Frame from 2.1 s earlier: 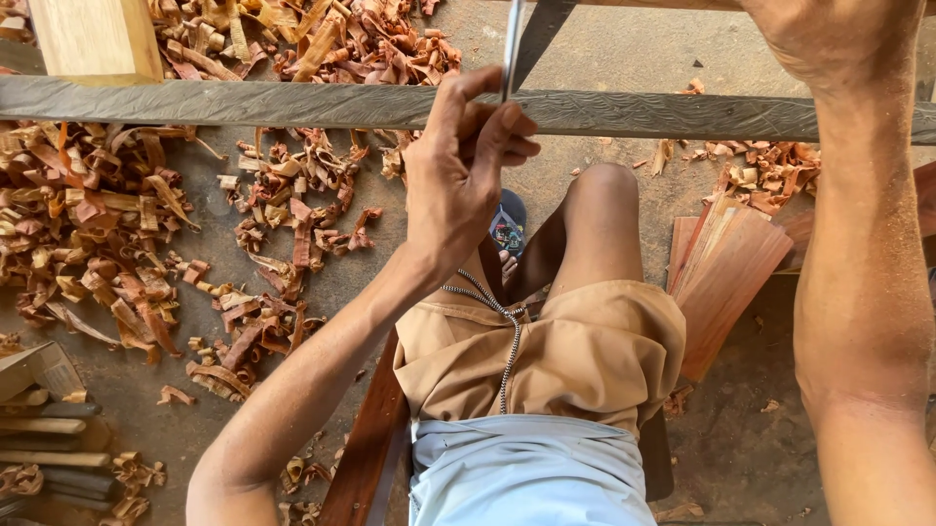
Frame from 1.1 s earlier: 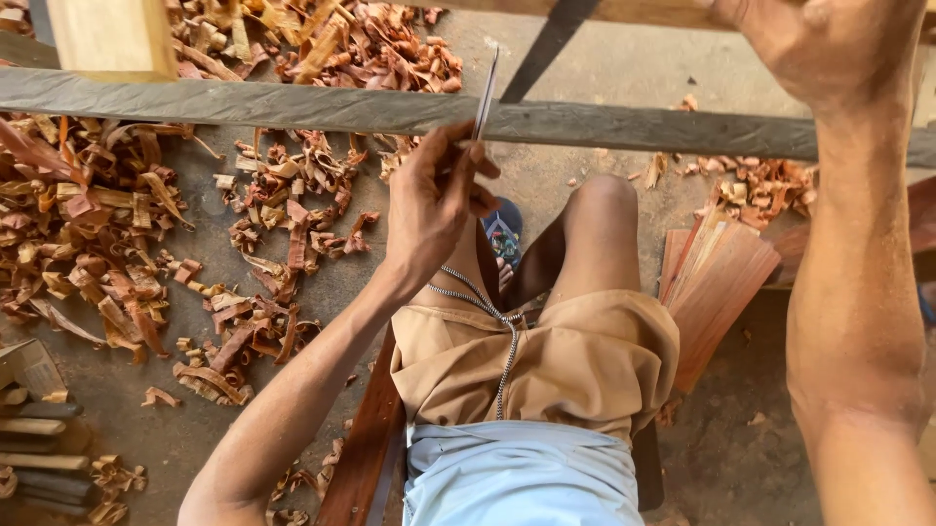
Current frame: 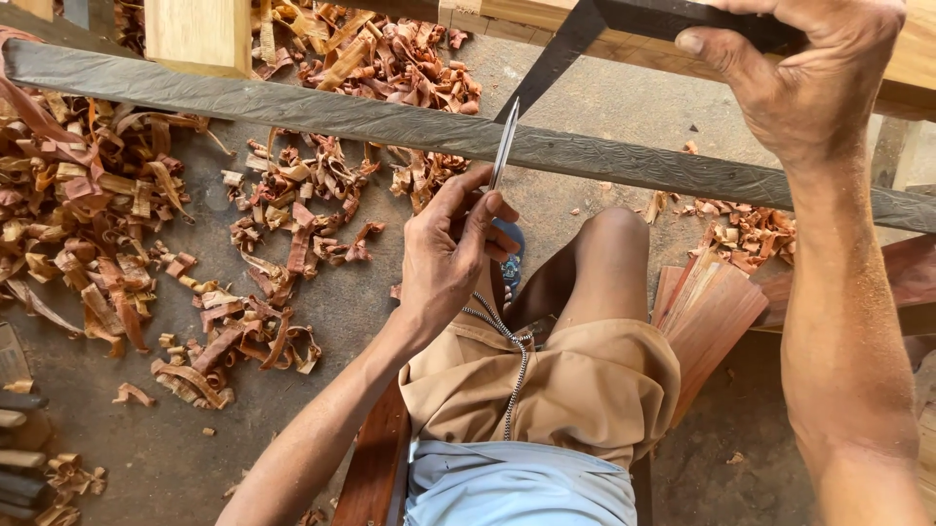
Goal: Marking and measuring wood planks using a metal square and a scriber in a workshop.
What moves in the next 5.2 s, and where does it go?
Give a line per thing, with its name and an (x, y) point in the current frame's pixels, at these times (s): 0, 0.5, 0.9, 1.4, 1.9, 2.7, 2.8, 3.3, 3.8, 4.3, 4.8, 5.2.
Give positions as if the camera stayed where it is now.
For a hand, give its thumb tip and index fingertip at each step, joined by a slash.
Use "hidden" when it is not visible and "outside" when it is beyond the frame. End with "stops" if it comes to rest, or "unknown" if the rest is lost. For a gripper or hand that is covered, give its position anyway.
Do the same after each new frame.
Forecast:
pen with black cap: (505, 146) (509, 131) (516, 102) (523, 92) (554, 73) (485, 139) (486, 138) (485, 132) (499, 120) (506, 100) (526, 81) (461, 129)
left hand: (495, 199)/(498, 171) (503, 186)/(503, 151) (505, 167)/(507, 130) (510, 162)/(512, 124) (535, 143)/(536, 99) (476, 188)/(477, 157) (476, 188)/(477, 157) (475, 183)/(481, 154) (488, 177)/(492, 144) (496, 166)/(495, 126) (511, 143)/(511, 105) (455, 174)/(462, 147)
right hand: (715, 62)/(730, 33) (716, 61)/(727, 28) (710, 67)/(724, 34) (708, 64)/(724, 32) (720, 62)/(730, 28) (699, 63)/(713, 31) (697, 63)/(713, 29) (702, 63)/(720, 33) (703, 58)/(719, 30) (700, 60)/(720, 30) (699, 54)/(714, 25) (691, 57)/(711, 32)

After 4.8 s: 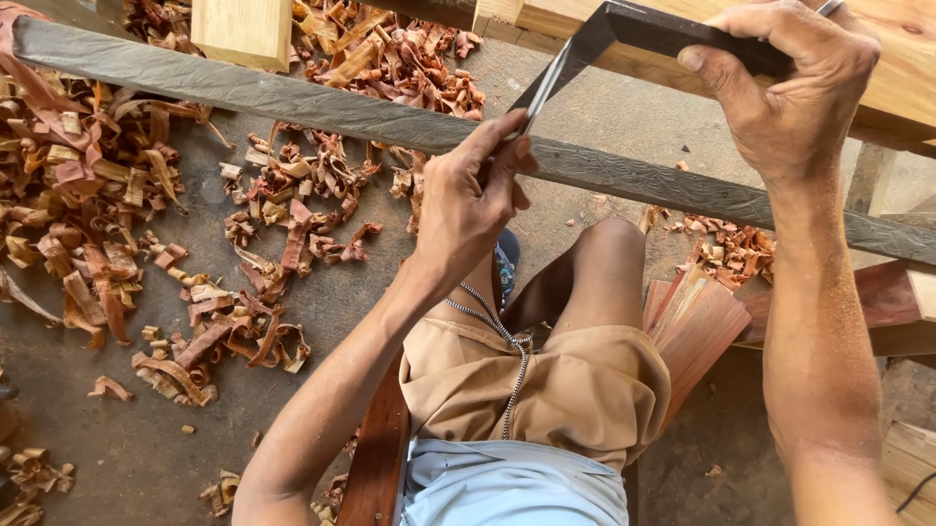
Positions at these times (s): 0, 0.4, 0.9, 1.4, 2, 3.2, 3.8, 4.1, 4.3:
metal try square with black handle: (608, 25) (609, 23) (599, 19) (600, 15) (604, 11) (595, 9) (594, 7) stops
pen with black cap: (546, 88) (475, 129) (494, 139) (498, 143) (499, 145) (498, 141) (497, 130) (528, 61) (534, 52)
left hand: (526, 145)/(528, 110) (467, 172)/(474, 147) (482, 185)/(489, 158) (486, 189)/(489, 161) (485, 192)/(489, 164) (484, 190)/(489, 160) (485, 183)/(489, 149) (509, 139)/(507, 88) (516, 128)/(513, 80)
right hand: (706, 79)/(721, 54) (699, 80)/(719, 59) (685, 79)/(703, 48) (690, 73)/(704, 42) (707, 60)/(724, 47) (695, 70)/(719, 43) (688, 63)/(711, 36) stops

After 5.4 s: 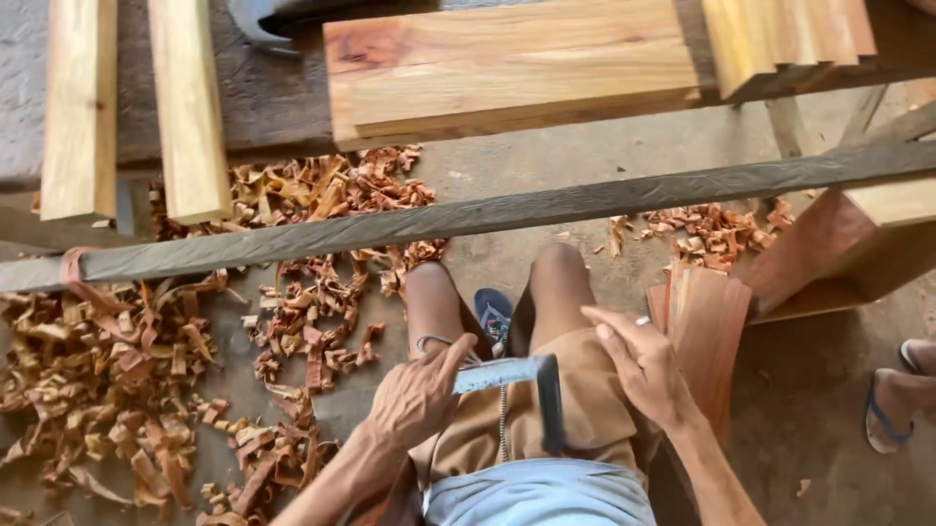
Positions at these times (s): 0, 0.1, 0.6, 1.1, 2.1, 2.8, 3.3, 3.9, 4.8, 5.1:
metal try square with black handle: (529, 373) (533, 367) (543, 393) (542, 388) (520, 368) (506, 352) (533, 393) (505, 396) stops
pen with black cap: (471, 355) (478, 359) (514, 378) (646, 31) (576, 45) (586, 41) (614, 38) (702, 179) (569, 17) (567, 30)
wide plank with red knot: (505, 41) (505, 41) (505, 41) (505, 41) (505, 41) (505, 41) (505, 41) (505, 95) (504, 8) (505, 16)
narrow pale wood strip: (519, 91) (519, 91) (519, 91) (519, 91) (519, 91) (519, 91) (519, 91) (511, 47) hidden hidden
left hand: (460, 378)/(470, 331) (479, 364)/(498, 335) (468, 388)/(479, 354) (495, 427)/(496, 386) (462, 392)/(486, 358) (467, 407)/(481, 367) (493, 397)/(502, 368) (450, 116)/(431, 57) (439, 53)/outside (437, 57)/outside
right hand: (588, 332)/(577, 313) (557, 338)/(547, 308) (571, 362)/(572, 371) (567, 53)/(571, 60) (509, 67)/(525, 78) (513, 64)/(530, 77) (553, 47)/(563, 61) (644, 134)/(645, 143) outside outside

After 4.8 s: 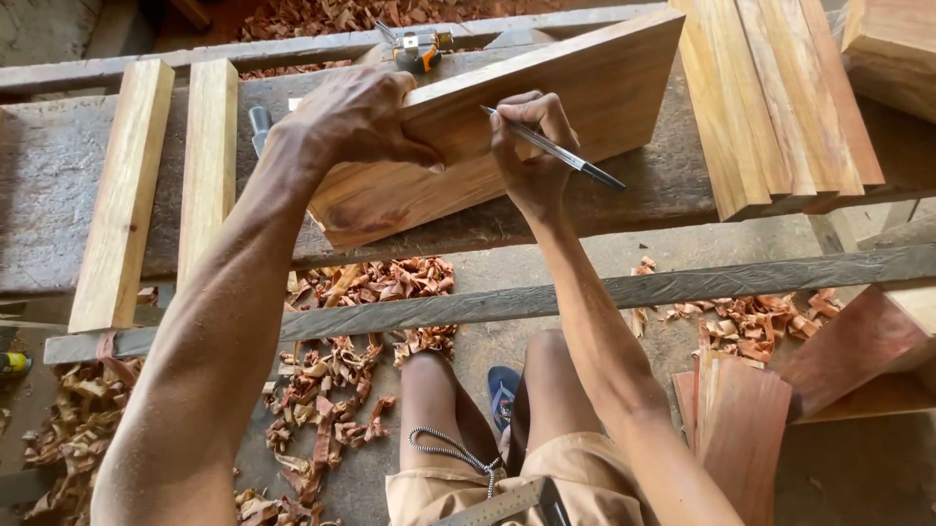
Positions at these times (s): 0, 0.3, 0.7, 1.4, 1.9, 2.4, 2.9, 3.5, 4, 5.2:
metal try square with black handle: (519, 498) (519, 498) (519, 498) (519, 498) (519, 498) (519, 498) (519, 498) (519, 498) (470, 428) (446, 124)
pen with black cap: (556, 149) (556, 158) (575, 165) (742, 343) outside outside outside hidden hidden outside
wide plank with red knot: (490, 146) (489, 157) (491, 159) (660, 399) outside outside (751, 496) (653, 505) stops
narrow pale wood strip: hidden hidden hidden (591, 305) (568, 406) (634, 373) (726, 318) (775, 132) (624, 155) (624, 155)
left hand: (438, 177)/(394, 115) (436, 181)/(393, 116) (433, 184)/(389, 121) (437, 326)/(454, 285) (441, 397)/(472, 352) (545, 425)/(530, 375) (626, 346)/(590, 301) (653, 187)/(634, 147) (451, 440)/(446, 416) (418, 156)/(386, 149)
right hand: (497, 113)/(507, 119) (500, 117)/(507, 125) (518, 128)/(520, 133) (684, 327)/(654, 326) outside outside outside (660, 462)/(646, 439) (690, 433)/(660, 421) (900, 103)/(880, 118)

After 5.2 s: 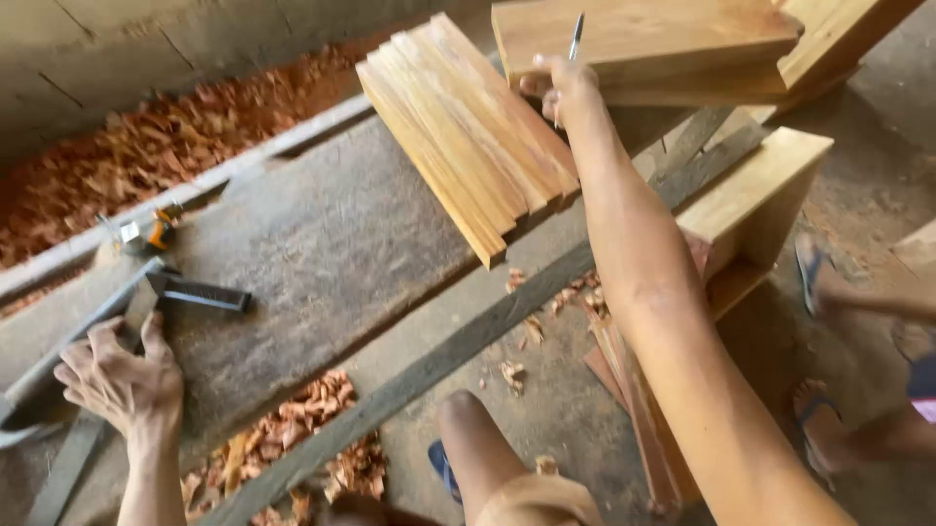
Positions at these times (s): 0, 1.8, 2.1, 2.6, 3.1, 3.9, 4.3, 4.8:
metal try square with black handle: (146, 297) outside stops
pen with black cap: (575, 41) (469, 315) (379, 355) (353, 304) (361, 395) (236, 295) (322, 226) (390, 239)
narrow pale wood strip: outside outside outside outside outside (238, 303) (234, 336) (233, 332)
wide plank with dark knot: (643, 41) (232, 294) (244, 371) (249, 320) (189, 320) stops
left hand: (155, 333)/(113, 347) outside outside/(120, 518) outside outside outside (91, 506)/(56, 490) (76, 493)/(74, 486)
right hand: (537, 56)/(536, 72) (458, 277)/(407, 268) (359, 302)/(312, 318) (367, 309)/(314, 290) (318, 397)/(317, 384) (270, 332)/(225, 289) (334, 278)/(297, 230) (369, 258)/(374, 248)

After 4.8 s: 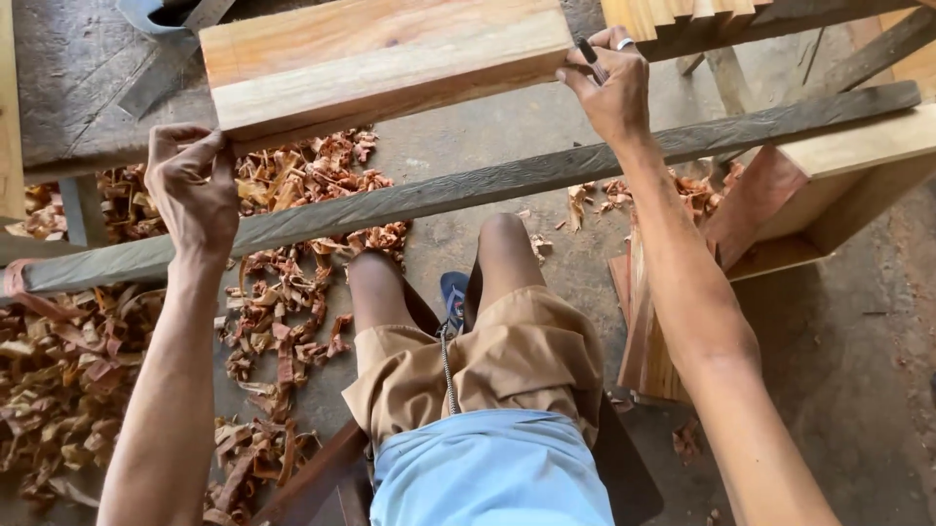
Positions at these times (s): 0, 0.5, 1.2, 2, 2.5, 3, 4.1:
metal try square with black handle: (187, 37) (187, 37) (187, 37) (187, 37) (187, 37) (187, 37) outside
pen with black cap: (591, 58) (596, 55) (604, 62) (591, 69) (591, 78) (579, 85) (430, 133)
narrow pale wood strip: (395, 80) (403, 74) (411, 66) (404, 83) (404, 82) (402, 91) (386, 92)
left hand: (224, 142)/(225, 135) (229, 149)/(223, 131) (218, 155)/(205, 122) (232, 149)/(236, 150) (242, 154)/(231, 158) (239, 151)/(237, 155) (267, 10)/outside
right hand: (557, 70)/(568, 62) (573, 73)/(571, 68) (587, 73)/(583, 65) (568, 72)/(576, 67) (570, 70)/(576, 66) (561, 69)/(569, 66) (463, 101)/(433, 83)

